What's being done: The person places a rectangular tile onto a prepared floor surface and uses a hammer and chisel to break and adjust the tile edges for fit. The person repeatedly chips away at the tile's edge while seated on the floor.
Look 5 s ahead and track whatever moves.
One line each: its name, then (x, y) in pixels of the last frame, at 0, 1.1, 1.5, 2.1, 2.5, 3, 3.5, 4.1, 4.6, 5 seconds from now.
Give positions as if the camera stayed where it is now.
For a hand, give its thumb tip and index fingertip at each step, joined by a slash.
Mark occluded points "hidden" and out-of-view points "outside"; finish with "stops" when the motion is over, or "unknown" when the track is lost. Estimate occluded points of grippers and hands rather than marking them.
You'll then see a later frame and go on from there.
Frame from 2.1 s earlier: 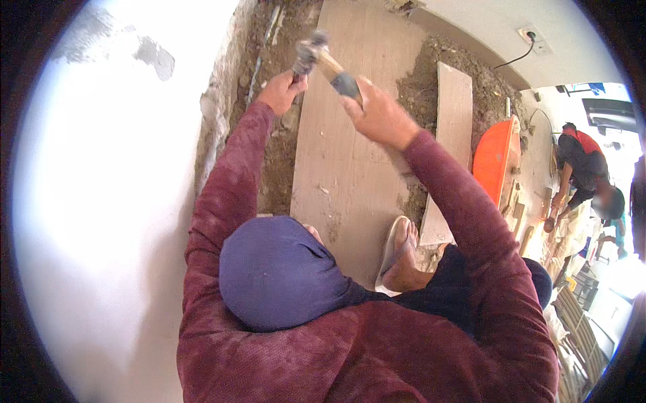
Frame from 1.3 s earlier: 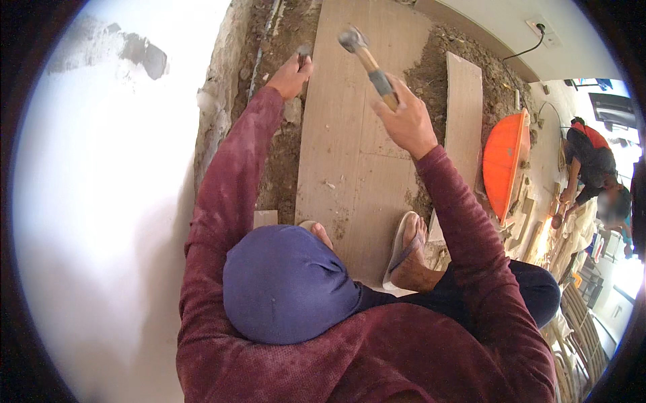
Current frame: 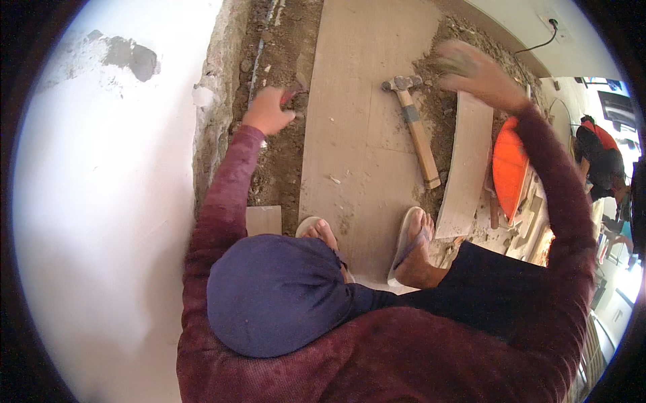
ball-peen hammer with taped wooden handle: (412, 115) (412, 115) (412, 115) (412, 115) (412, 115) (412, 115) (407, 117) outside (425, 2) (410, 8)
reddish steel chisel: (290, 94) (236, 102) (305, 118) (238, 118) (402, 142) (279, 110) (235, 75) (292, 30) (298, 33) (307, 33)
handful of mortar rubble: hidden (258, 104) (376, 147) (462, 171) (426, 171) hidden hidden hidden hidden hidden
left hand: (294, 111)/(291, 94) (269, 108)/(260, 101) (316, 127)/(304, 110) (251, 127)/(240, 125) (411, 152)/(408, 139) (271, 80)/(275, 93) (233, 58)/(232, 61) (298, 19)/(293, 29) (314, 35)/(308, 40) (323, 39)/(313, 44)
right hand: (455, 88)/(447, 62) (469, 106)/(458, 100) (360, 130)/(356, 149) (438, 157)/(439, 175) (421, 140)/(409, 154) (479, 128)/(479, 110) (408, 135)/(417, 115) outside (420, 23)/(414, 30) (410, 27)/(410, 20)

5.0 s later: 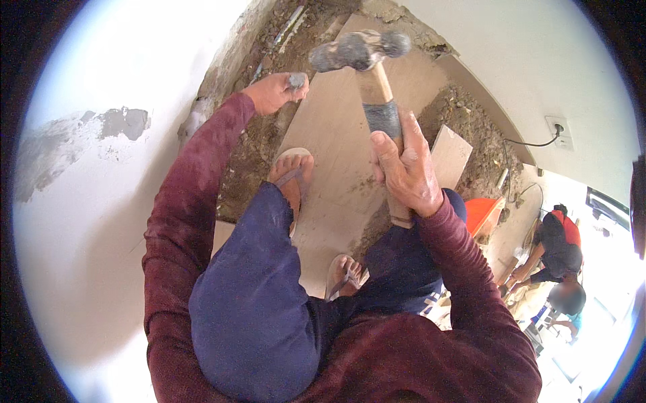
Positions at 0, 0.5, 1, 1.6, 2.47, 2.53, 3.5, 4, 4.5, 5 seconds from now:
ball-peen hammer with taped wooden handle: (383, 118) (350, 119) (487, 90) (456, 103) (478, 53) (577, 62) (401, 58) (371, 84) (354, 101) (352, 111)
reddish steel chisel: (296, 84) (302, 86) (307, 87) (309, 86) (303, 87) (302, 87) (296, 90) (305, 90) (302, 89) (299, 86)
right hand: (373, 138)/(383, 120) (360, 136)/(375, 113) (432, 108)/(429, 81) (392, 116)/(389, 92) (463, 74)/(447, 58) (549, 78)/(513, 20) (394, 97)/(390, 91) (383, 122)/(383, 107) (356, 121)/(365, 121) (350, 125)/(361, 114)

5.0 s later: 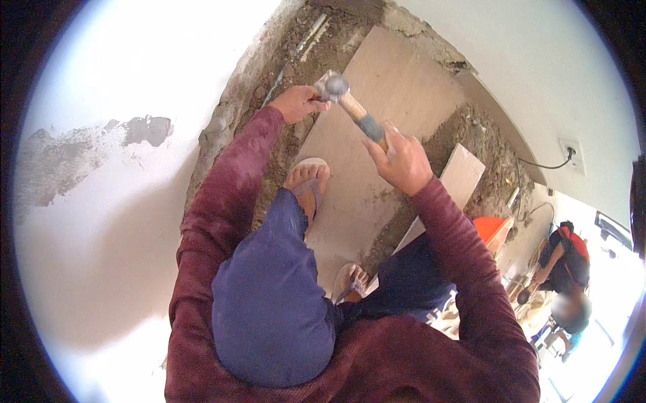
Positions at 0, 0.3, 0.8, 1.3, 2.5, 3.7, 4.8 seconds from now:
ball-peen hammer with taped wooden handle: (370, 127) (369, 117) (398, 107) (398, 141) (393, 141) (393, 141) (398, 135)
reddish steel chisel: (319, 95) (321, 99) (296, 79) (255, 136) (281, 115) (301, 140) (313, 63)
left hand: (322, 110)/(324, 100) (323, 106)/(326, 97) (301, 58)/(300, 67) (288, 144)/(307, 115) (300, 133)/(297, 112) (295, 141)/(304, 130) (320, 64)/(320, 67)
right hand: (368, 140)/(379, 129) (372, 129)/(384, 119) (388, 123)/(403, 118) (391, 155)/(413, 144) (346, 134)/(340, 133) (406, 166)/(406, 157) (395, 146)/(405, 141)

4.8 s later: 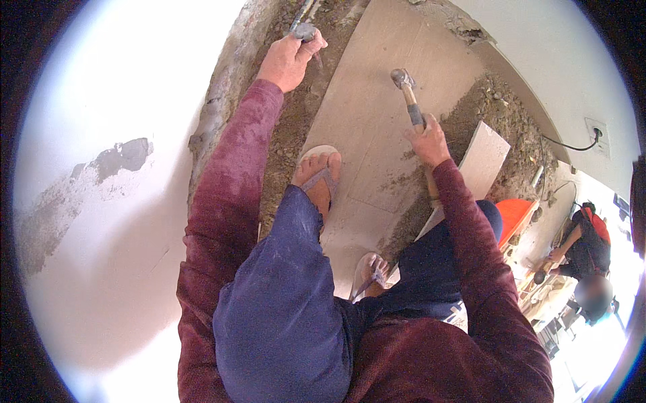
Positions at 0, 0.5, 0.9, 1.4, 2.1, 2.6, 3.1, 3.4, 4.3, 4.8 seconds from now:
ball-peen hammer with taped wooden handle: (415, 114) (420, 107) (415, 101) (419, 97) (388, 77) (463, 64) hidden (404, 76) (471, 69) hidden
reddish steel chisel: (309, 41) (319, 51) (326, 56) (323, 55) (327, 52) (335, 50) (336, 53) (329, 58) (333, 56) (331, 52)
left hand: (317, 42)/(318, 45) (331, 50)/(323, 48) (339, 58)/(331, 53) (337, 60)/(329, 53) (345, 61)/(336, 55) (345, 61)/(337, 57) (341, 63)/(337, 59) (336, 73)/(332, 69) (337, 63)/(332, 60) (337, 61)/(331, 59)
right hand: (412, 126)/(423, 120) (409, 124)/(411, 117) (404, 115)/(413, 92) (405, 106)/(412, 90) (390, 87)/(396, 68) (449, 81)/(469, 50) (519, 65)/(510, 16) (406, 95)/(412, 80) (448, 80)/(453, 52) (456, 88)/(426, 44)

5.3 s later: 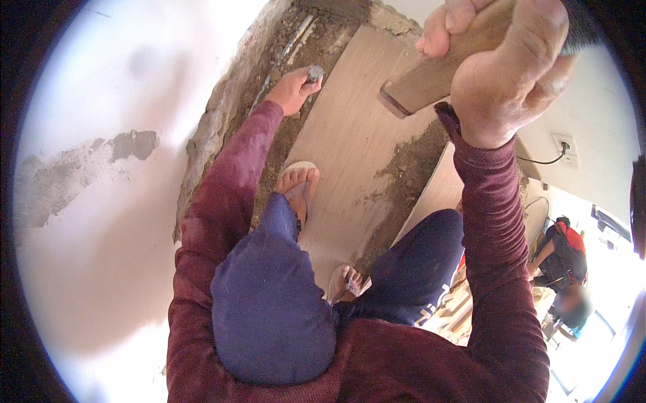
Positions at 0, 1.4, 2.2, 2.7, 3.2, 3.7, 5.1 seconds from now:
ball-peen hammer with taped wooden handle: (505, 35) (390, 106) (393, 138) (367, 112) (376, 61) (394, 56) (346, 73)
reddish steel chisel: (313, 78) (312, 78) (289, 84) (300, 84) (304, 86) (309, 86) (307, 93)
left hand: (320, 86)/(315, 84) (320, 85)/(316, 82) (294, 72)/(292, 77) (312, 83)/(302, 83) (321, 95)/(306, 94) (323, 97)/(310, 94) (313, 93)/(309, 94)
right hand: (478, 35)/(426, 8) (381, 124)/(385, 127) (387, 148)/(391, 155) (364, 127)/(370, 131) (352, 79)/(368, 60) (358, 73)/(375, 53) (355, 97)/(352, 78)

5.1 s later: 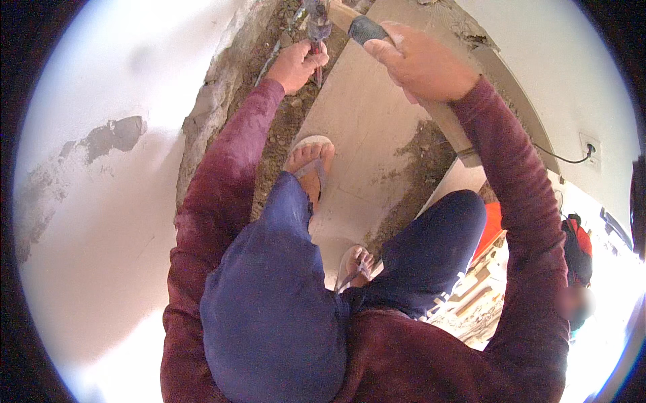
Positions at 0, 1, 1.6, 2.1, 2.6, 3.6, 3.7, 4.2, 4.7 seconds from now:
ball-peen hammer with taped wooden handle: (369, 33) (411, 100) (404, 113) (406, 113) (406, 113) (405, 114) (405, 115) (424, 76) (446, 63)
reddish steel chisel: (317, 55) (290, 87) (292, 92) (302, 93) (304, 85) (307, 47) (304, 44) outside (293, 28)
left hand: (324, 55)/(320, 56) (295, 103)/(299, 64) (293, 99)/(287, 85) (318, 104)/(310, 92) (298, 89)/(301, 74) (308, 49)/(299, 33) (307, 47)/(296, 31) outside (306, 23)/(301, 31)
right hand: (380, 63)/(376, 40) (408, 119)/(426, 103) (399, 128)/(417, 115) (349, 104)/(338, 114) (525, 220)/(524, 223) (400, 131)/(415, 117) (401, 131)/(416, 119) (413, 90)/(424, 89) (432, 76)/(435, 78)

